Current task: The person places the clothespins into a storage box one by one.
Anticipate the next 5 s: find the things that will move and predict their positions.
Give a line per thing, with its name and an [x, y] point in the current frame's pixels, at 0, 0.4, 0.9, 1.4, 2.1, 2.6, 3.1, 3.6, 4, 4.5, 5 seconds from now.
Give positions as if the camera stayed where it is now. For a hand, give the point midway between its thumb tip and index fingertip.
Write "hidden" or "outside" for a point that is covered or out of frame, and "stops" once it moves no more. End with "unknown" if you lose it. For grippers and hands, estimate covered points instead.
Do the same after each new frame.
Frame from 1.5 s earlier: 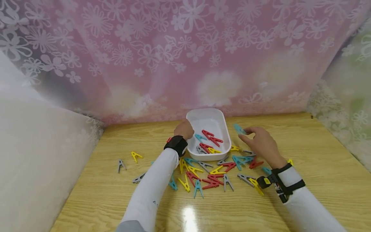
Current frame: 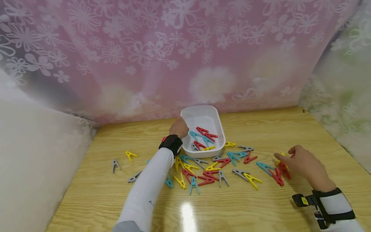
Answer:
yellow clothespin: [282, 157] [282, 157] [282, 157] [274, 142] [228, 127] [204, 129] [198, 139] stops
right hand: [284, 155] [283, 169] [285, 167] [277, 149] [232, 132] [211, 132] [211, 133] [232, 131] [263, 142] [287, 168] [286, 174]

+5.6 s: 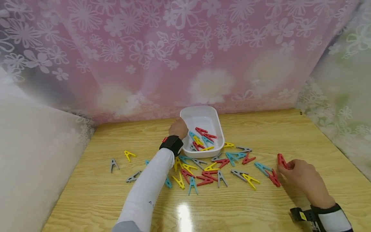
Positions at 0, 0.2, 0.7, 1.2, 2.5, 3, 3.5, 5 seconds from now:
red clothespin: [282, 161] [276, 150] [244, 129] [211, 127] [199, 135] stops
red clothespin: [275, 179] [275, 179] [275, 179] [275, 179] [275, 179] [275, 179] [274, 172] [240, 127]
right hand: [284, 170] [278, 157] [246, 134] [216, 131] [258, 150] [276, 173] [272, 173] [237, 131]

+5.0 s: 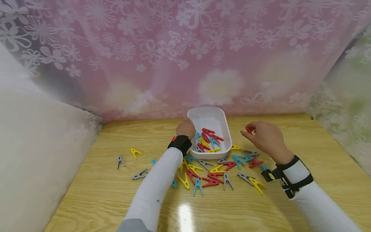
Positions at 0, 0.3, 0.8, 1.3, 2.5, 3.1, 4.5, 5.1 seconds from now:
red clothespin: [249, 130] [226, 129] [216, 140] stops
blue clothespin: [265, 169] [265, 169] [265, 169] [265, 169] [271, 170] [253, 139] [209, 144] [209, 144]
right hand: [246, 134] [224, 132] [214, 130] [236, 134] [275, 177] [256, 146] [256, 150] [260, 161]

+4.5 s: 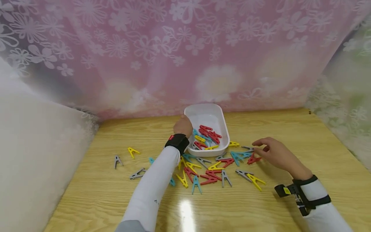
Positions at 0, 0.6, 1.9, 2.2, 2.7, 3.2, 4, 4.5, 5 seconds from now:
red clothespin: [254, 159] [254, 159] [231, 129] [217, 118] [201, 119] stops
gray clothespin: [249, 149] [249, 149] [249, 149] [249, 149] [249, 149] [249, 149] [247, 148] [250, 139] [219, 124]
right hand: [255, 147] [258, 158] [238, 132] [224, 122] [234, 125] [250, 144] [244, 149] [244, 139] [216, 126]

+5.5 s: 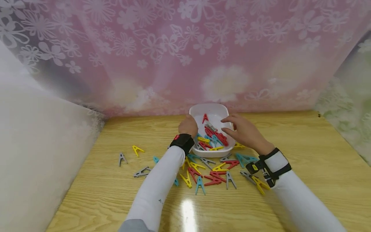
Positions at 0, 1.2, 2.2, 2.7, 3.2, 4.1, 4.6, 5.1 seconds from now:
blue clothespin: [252, 159] [251, 159] [253, 142] [220, 126] [216, 139] stops
yellow clothespin: [239, 146] [239, 146] [239, 146] [239, 146] [239, 146] [236, 141] [253, 139] [259, 135]
right hand: [224, 127] [246, 160] [248, 143] [219, 128] [232, 126] [232, 145] [249, 141] [255, 135]

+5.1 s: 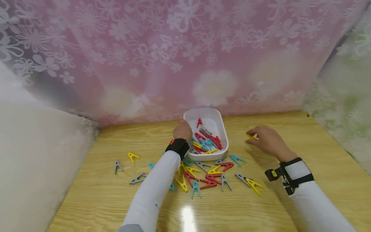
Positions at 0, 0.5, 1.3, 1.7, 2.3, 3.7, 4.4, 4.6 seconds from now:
yellow clothespin: [252, 137] [219, 127] [210, 135] stops
blue clothespin: [236, 159] [236, 159] [236, 159] [236, 159] [238, 134] [205, 142] stops
right hand: [247, 138] [216, 129] [239, 151] [241, 165] [241, 139] [246, 162] [259, 189] [258, 187]

